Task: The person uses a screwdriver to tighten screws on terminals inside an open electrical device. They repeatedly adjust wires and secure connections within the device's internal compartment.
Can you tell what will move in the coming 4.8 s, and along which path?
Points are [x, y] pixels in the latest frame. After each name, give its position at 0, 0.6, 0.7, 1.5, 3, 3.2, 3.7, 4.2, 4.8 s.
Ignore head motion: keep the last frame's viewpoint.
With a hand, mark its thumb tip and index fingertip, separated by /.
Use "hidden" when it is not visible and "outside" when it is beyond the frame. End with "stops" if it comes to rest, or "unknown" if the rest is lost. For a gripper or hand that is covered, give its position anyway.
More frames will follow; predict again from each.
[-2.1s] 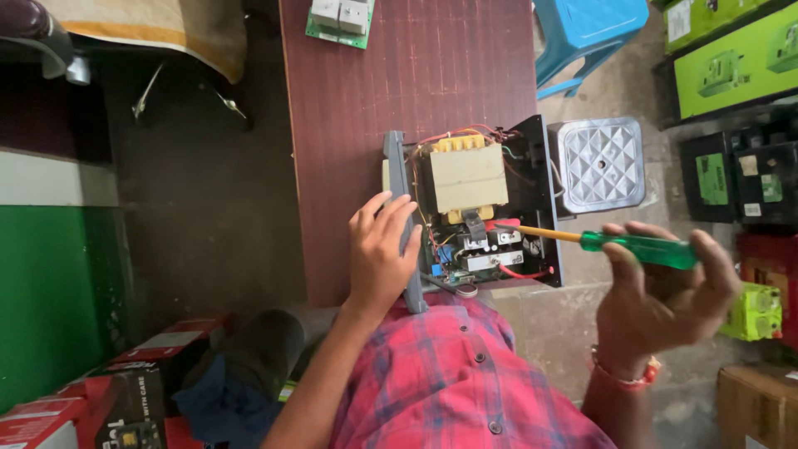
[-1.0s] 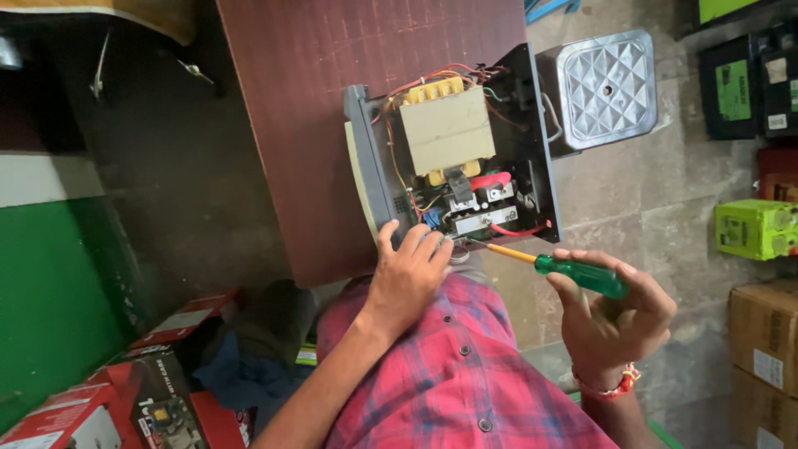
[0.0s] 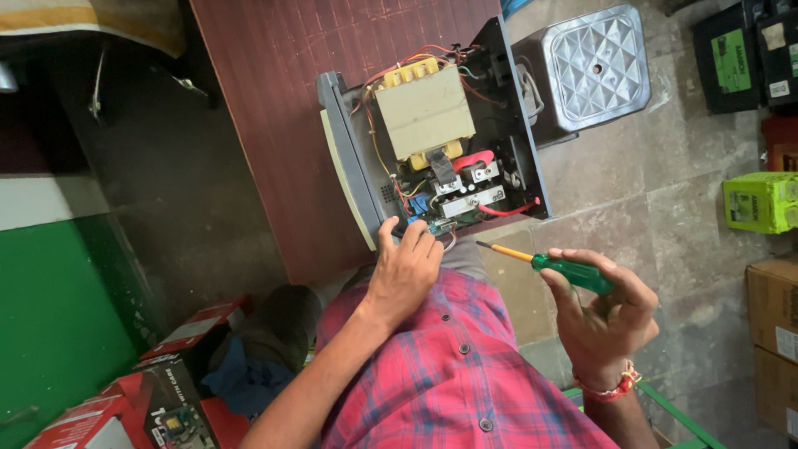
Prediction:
green-handled screwdriver with yellow shaft: [544, 262] [544, 261] [543, 260] [536, 261] [540, 260] [605, 261] [566, 193] [562, 183] [567, 185]
left hand: [435, 254]/[434, 251] [434, 252]/[426, 216] [430, 256]/[416, 211] [431, 255]/[408, 209] [439, 271]/[432, 264] [444, 275]/[439, 257] [453, 259]/[445, 254] [449, 247]/[436, 245] [454, 243]/[440, 244]
right hand: [544, 269]/[605, 260] [548, 265]/[609, 256] [547, 264]/[606, 254] [539, 264]/[596, 253] [553, 259]/[604, 245] [574, 249]/[611, 230] [541, 191]/[562, 188] [539, 189]/[555, 173] [545, 190]/[561, 174]

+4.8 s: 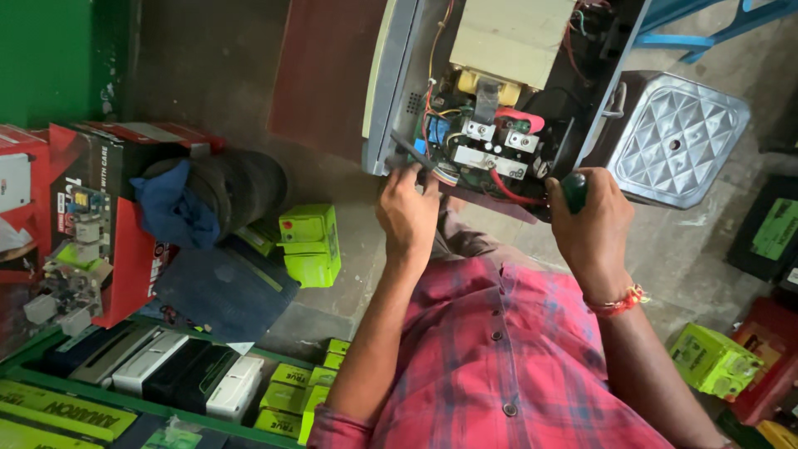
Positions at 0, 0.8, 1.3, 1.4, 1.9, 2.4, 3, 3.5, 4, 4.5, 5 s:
green-handled screwdriver with yellow shaft: [574, 191] [569, 187] [569, 186] [570, 187] [568, 188] [563, 187] [562, 185] [559, 185] stops
left hand: [433, 171]/[420, 163] [429, 170]/[414, 164] [446, 193]/[432, 183] [459, 198]/[442, 181] [455, 183]/[437, 172] [454, 174]/[438, 168] [451, 179]/[433, 163] [451, 170]/[442, 162] [453, 171]/[442, 166] [452, 171]/[439, 168] [452, 176]/[436, 170]
right hand: [551, 180]/[577, 177] [545, 179]/[571, 175] [546, 178]/[572, 175] [547, 178]/[572, 174] [545, 179]/[570, 175] [542, 179]/[567, 175] stops

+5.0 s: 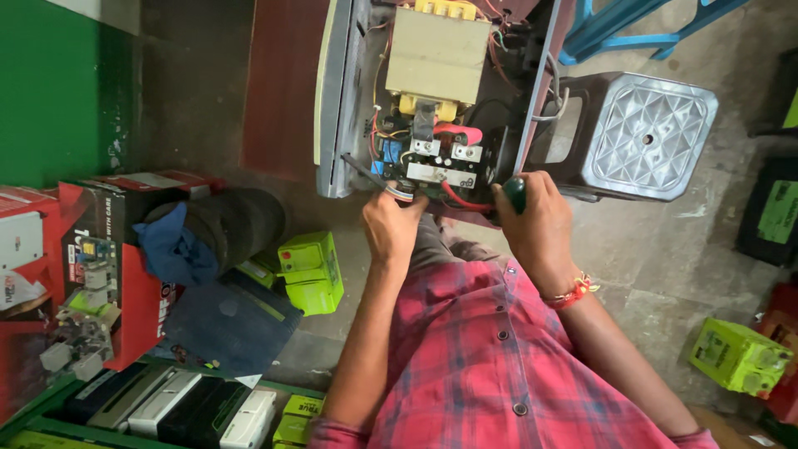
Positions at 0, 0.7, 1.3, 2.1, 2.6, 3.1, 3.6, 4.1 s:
green-handled screwdriver with yellow shaft: [514, 193] [516, 197] [514, 217] [523, 268] [437, 247] stops
left hand: [423, 195]/[408, 191] [415, 200]/[415, 202] [409, 210]/[409, 211] [417, 261]/[415, 248] [417, 230]/[426, 217] [416, 223]/[427, 219] [418, 222]/[421, 219] [414, 223]/[427, 215]
right hand: [496, 189]/[517, 181] [502, 190]/[521, 188] [504, 215]/[526, 208] [509, 251]/[533, 258] [435, 240]/[447, 237] [429, 238]/[443, 232] stops

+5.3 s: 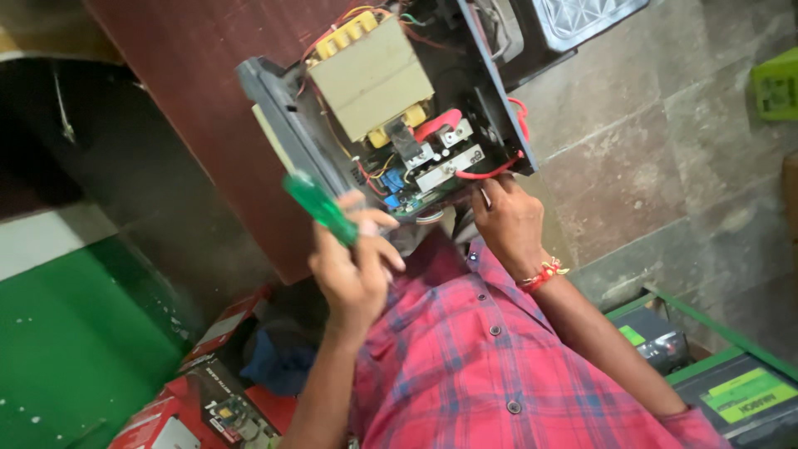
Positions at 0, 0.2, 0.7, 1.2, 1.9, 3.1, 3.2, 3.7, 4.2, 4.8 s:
green-handled screwdriver with yellow shaft: [339, 227] [307, 192] [305, 188] stops
left hand: [366, 223]/[359, 199] [322, 182]/[318, 157] [319, 177]/[308, 150] [316, 177]/[302, 151] [316, 176]/[301, 150] [315, 173]/[300, 150] [314, 172]/[300, 149] [314, 173]/[302, 151] stops
right hand: [473, 187]/[480, 186] [473, 181]/[480, 183] [471, 177]/[479, 176] [474, 175]/[482, 178] [471, 178]/[478, 183] [459, 172]/[470, 171] [462, 169]/[472, 170] [476, 169]/[484, 176] [468, 173]/[482, 175] [482, 169]/[495, 169]

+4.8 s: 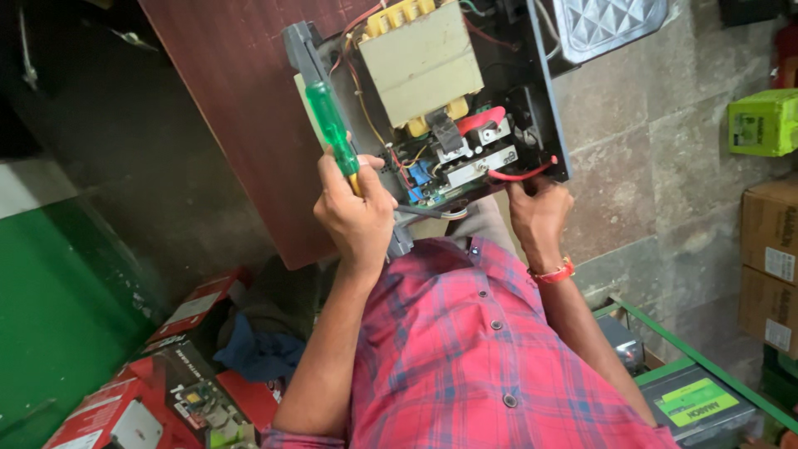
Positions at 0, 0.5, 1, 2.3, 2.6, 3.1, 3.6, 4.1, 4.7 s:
green-handled screwdriver with yellow shaft: [350, 171] [352, 172] [354, 170] [353, 172] [356, 171] [354, 170] [351, 183] [351, 198] [578, 260]
left hand: [361, 160]/[351, 140] [364, 160]/[354, 140] [364, 161]/[355, 139] [363, 163]/[351, 144] [364, 161]/[349, 140] [364, 161]/[352, 138] [366, 173]/[359, 148] [369, 188]/[357, 163] [559, 274]/[555, 227]
right hand: [510, 175]/[520, 177] [506, 200]/[511, 177] [499, 192]/[509, 191] [489, 184]/[500, 192] [488, 183]/[498, 186] [495, 202]/[505, 194] [486, 197]/[487, 196] [461, 231]/[458, 217] [647, 271]/[650, 236]

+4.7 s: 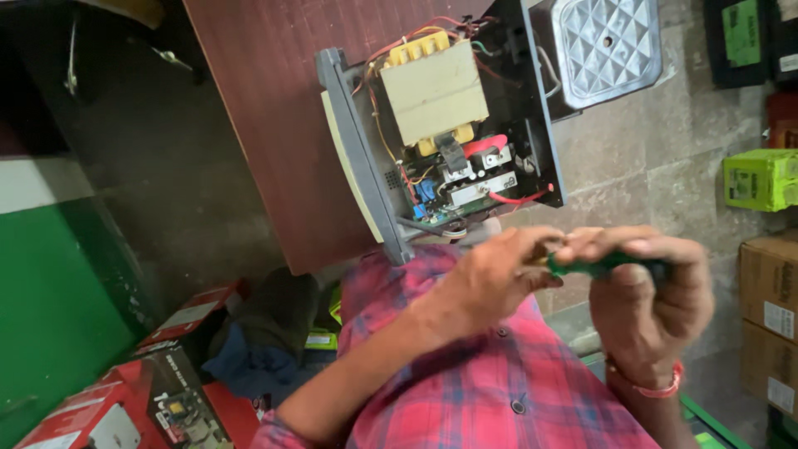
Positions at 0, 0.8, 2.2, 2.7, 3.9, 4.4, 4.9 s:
green-handled screwdriver with yellow shaft: [574, 264] [561, 205] [534, 201] [535, 198] [527, 183] [534, 185] [535, 189]
left hand: [555, 281]/[554, 236] [503, 192]/[514, 181] [508, 203]/[521, 189] [513, 201]/[514, 189] [502, 187]/[520, 176] [512, 186]/[516, 178] [520, 201]/[524, 186]
right hand: [635, 271]/[639, 242] [590, 215]/[608, 219] [607, 201]/[580, 245] [608, 202]/[577, 227] [581, 171]/[568, 207] [606, 176]/[575, 200] [639, 214]/[599, 231]

